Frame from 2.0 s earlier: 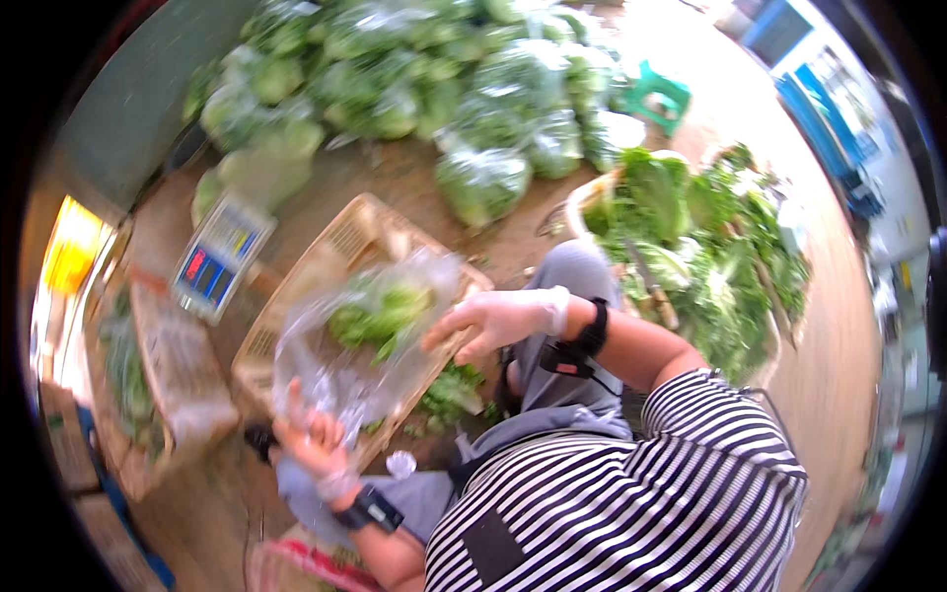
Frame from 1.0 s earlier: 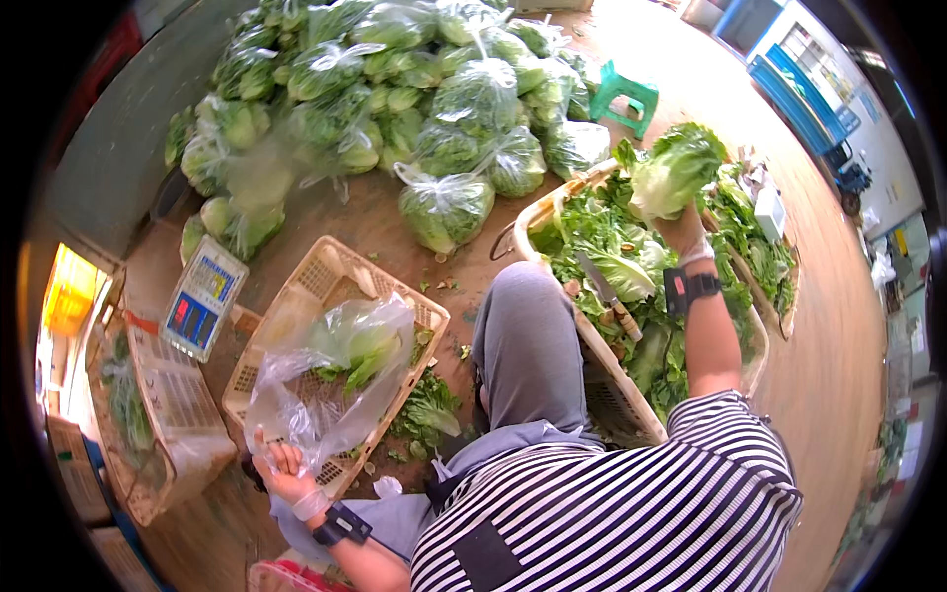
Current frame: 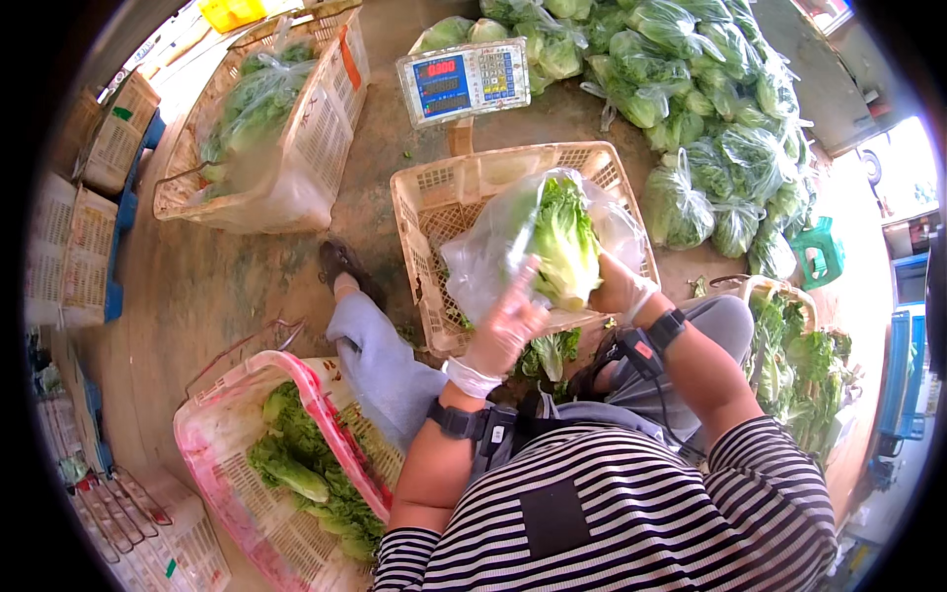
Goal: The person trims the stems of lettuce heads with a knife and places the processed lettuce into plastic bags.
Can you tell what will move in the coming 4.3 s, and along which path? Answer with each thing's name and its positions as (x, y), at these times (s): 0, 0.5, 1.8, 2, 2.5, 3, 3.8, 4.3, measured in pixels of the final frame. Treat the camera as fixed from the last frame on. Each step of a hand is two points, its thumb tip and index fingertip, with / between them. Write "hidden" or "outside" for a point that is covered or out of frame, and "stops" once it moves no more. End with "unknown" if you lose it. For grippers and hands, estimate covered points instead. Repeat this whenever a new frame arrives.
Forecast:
clear plastic bag: (496, 252) (496, 246) (573, 269) (545, 281) (541, 290) (538, 285) (584, 295) (584, 295)
green lettuce head: (564, 244) (597, 241) (549, 271) (527, 278) (537, 284) stops
green lettuce head: hidden hidden hidden hidden (280, 493) (288, 478) (736, 298) (780, 330)
left hand: (554, 328)/(541, 272) (531, 295)/(528, 254) (438, 295)/(460, 271) (448, 338)/(456, 310) (296, 475)/(284, 478) (302, 479)/(307, 493) (714, 390)/(725, 326) (753, 390)/(754, 370)
right hand: (579, 243)/(555, 251) (620, 253)/(589, 252) (647, 248)/(665, 225) (620, 275)/(610, 260) (594, 328)/(584, 311) (599, 347)/(591, 329) (758, 382)/(766, 356) (789, 407)/(788, 363)

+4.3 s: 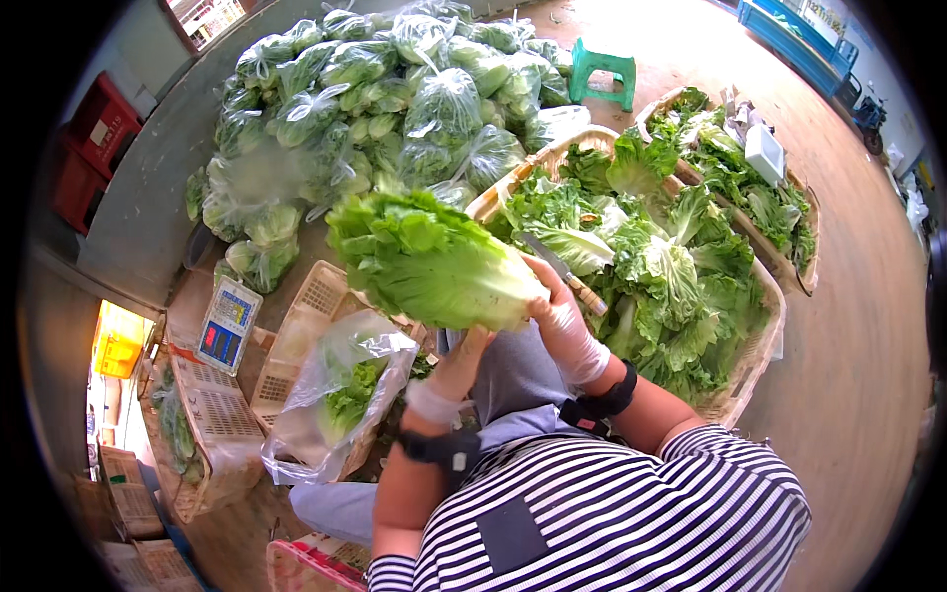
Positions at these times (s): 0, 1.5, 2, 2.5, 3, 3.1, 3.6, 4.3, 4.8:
clear plastic bag: (337, 397) (337, 397) (337, 397) (337, 397) (337, 397) (337, 397) (337, 397) (337, 397) (318, 414)
wooden-handled knife: (567, 275) (569, 316) (648, 299) (624, 258) (691, 272) (703, 265) (585, 195) (566, 234) (566, 234)
green lettuce head: (436, 263) (548, 377) (542, 348) (549, 250) (630, 258) (640, 256) (434, 276) (449, 325) (369, 341)
loose lettuce leaf: hidden hidden hidden hidden (468, 145) (498, 163) (528, 209) (528, 209) hidden
left hand: (477, 330)/(493, 299) (580, 350)/(571, 322) (580, 362)/(559, 294) (580, 360)/(603, 348) (520, 217)/(533, 174) (577, 272)/(575, 205) (399, 318)/(459, 282) (434, 398)/(378, 340) (301, 469)/(286, 467)
right hand: (530, 298)/(514, 252) (610, 330)/(604, 309) (636, 321)/(624, 335) (605, 282)/(558, 275) (672, 286)/(639, 266) (679, 284)/(652, 264) (583, 223)/(585, 226) (450, 357)/(433, 313) (357, 362)/(338, 345)

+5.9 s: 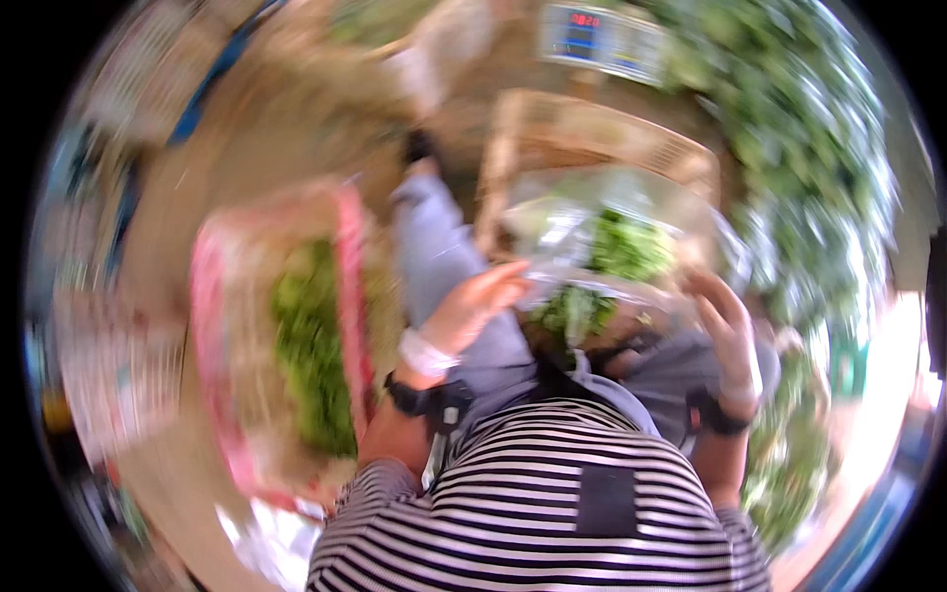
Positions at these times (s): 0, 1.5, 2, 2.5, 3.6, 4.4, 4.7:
clear plastic bag: (607, 244) (612, 241) (611, 237) (750, 345) stops
large green lettuce head: hidden (389, 265) (336, 256) (417, 248) (730, 498) (730, 448) (769, 422)
left hand: (510, 289)/(524, 266) (399, 284)/(407, 248) (340, 279)/(331, 249) (416, 327)/(386, 216) (797, 484)/(804, 468) (764, 408)/(750, 422) (804, 400)/(802, 368)
right hand: (701, 303)/(695, 283) (602, 284)/(615, 277) (615, 278)/(625, 275) (548, 428)/(639, 232) (721, 501)/(721, 463) (750, 463)/(756, 429) (780, 437)/(782, 436)

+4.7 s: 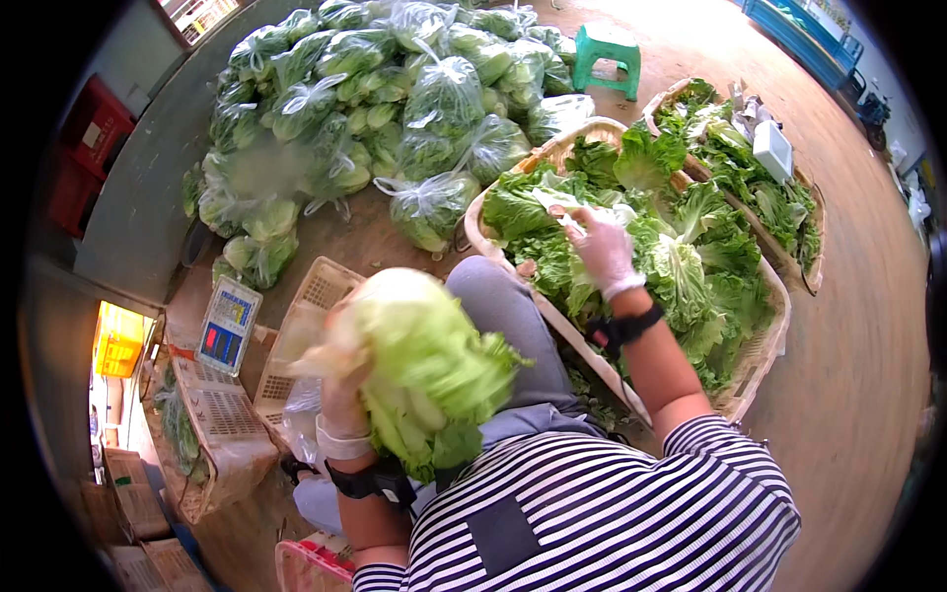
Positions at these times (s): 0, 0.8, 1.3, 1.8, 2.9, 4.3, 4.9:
wooden-handled knife: (570, 222) (664, 229) (551, 285) (554, 287) (629, 216) hidden hidden
large green lettuce head: (422, 370) (492, 337) (515, 327) (518, 333) (466, 341) (612, 238) (672, 235)
left hand: (377, 348)/(389, 305) (509, 328)/(476, 274) (534, 314)/(499, 276) (535, 314)/(499, 275) (469, 320)/(447, 279) (611, 353)/(632, 345) (610, 299)/(606, 283)
right hand: (573, 231)/(577, 223) (664, 267)/(670, 258) (564, 315)/(566, 298) (574, 319)/(575, 302) (618, 229)/(620, 221) (667, 290)/(628, 265) (721, 277)/(691, 243)

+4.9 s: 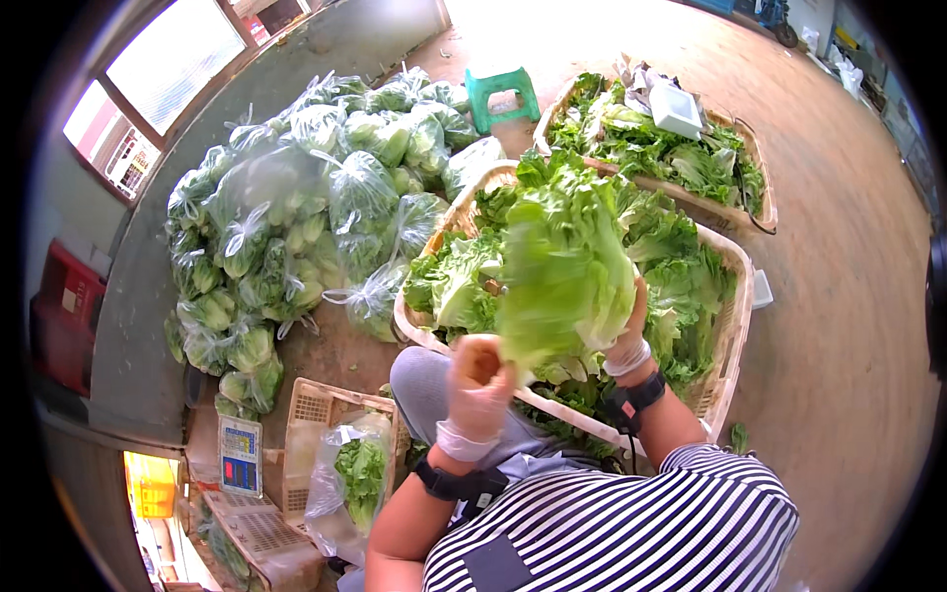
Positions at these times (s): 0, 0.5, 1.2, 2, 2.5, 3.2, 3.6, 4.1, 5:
green lettuce head: (360, 477) (360, 477) (360, 477) (360, 477) (360, 477) (360, 477) (360, 477) (360, 477) (390, 458)
large green lettuce head: (577, 259) (462, 324) (413, 426) (354, 512) (367, 499) stops
left hand: (514, 358)/(502, 347) (490, 381)/(484, 324) (433, 494)/(361, 448) (317, 571)/(306, 548) (312, 577)/(307, 542) (336, 588)/(331, 568) (347, 585)/(361, 580) outside (324, 553)/(317, 536)
right hand: (642, 278)/(597, 259) (553, 384)/(506, 318) (459, 410)/(440, 396) (343, 483)/(349, 501) (343, 478)/(353, 472) (472, 369)/(464, 352) (472, 364)/(466, 340) (354, 446)/(334, 443) (401, 436)/(367, 454)

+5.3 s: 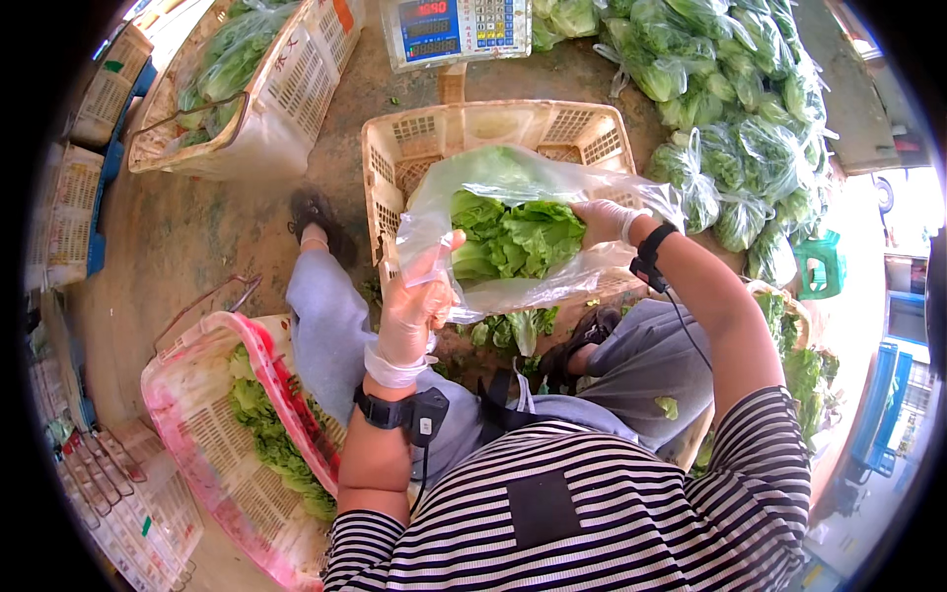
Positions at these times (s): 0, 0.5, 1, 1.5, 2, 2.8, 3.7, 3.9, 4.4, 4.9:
clear plastic bag: (525, 229) (503, 227) (510, 219) (546, 210) (547, 192) (527, 191) stops
green lettuce head: (542, 237) (529, 240) (562, 197) (605, 161) (656, 88) hidden hidden hidden (665, 232) (728, 327)
green lettuce head: hidden hidden hidden (364, 477) (364, 477) (364, 477) (370, 479) (343, 502) (261, 475) (496, 253)
left hand: (442, 282)/(453, 239) (426, 273)/(437, 230) (435, 246)/(452, 214) (438, 226)/(451, 202) (417, 251)/(419, 225) (386, 474)/(390, 466) (401, 470)/(400, 462) (363, 506)/(361, 493) (225, 552)/(196, 519) (409, 235)/(411, 228)
right hand: (583, 249)/(553, 202) (577, 245)/(536, 215) (595, 217)/(566, 187) (638, 187)/(625, 157) (683, 117)/(657, 118) unknown

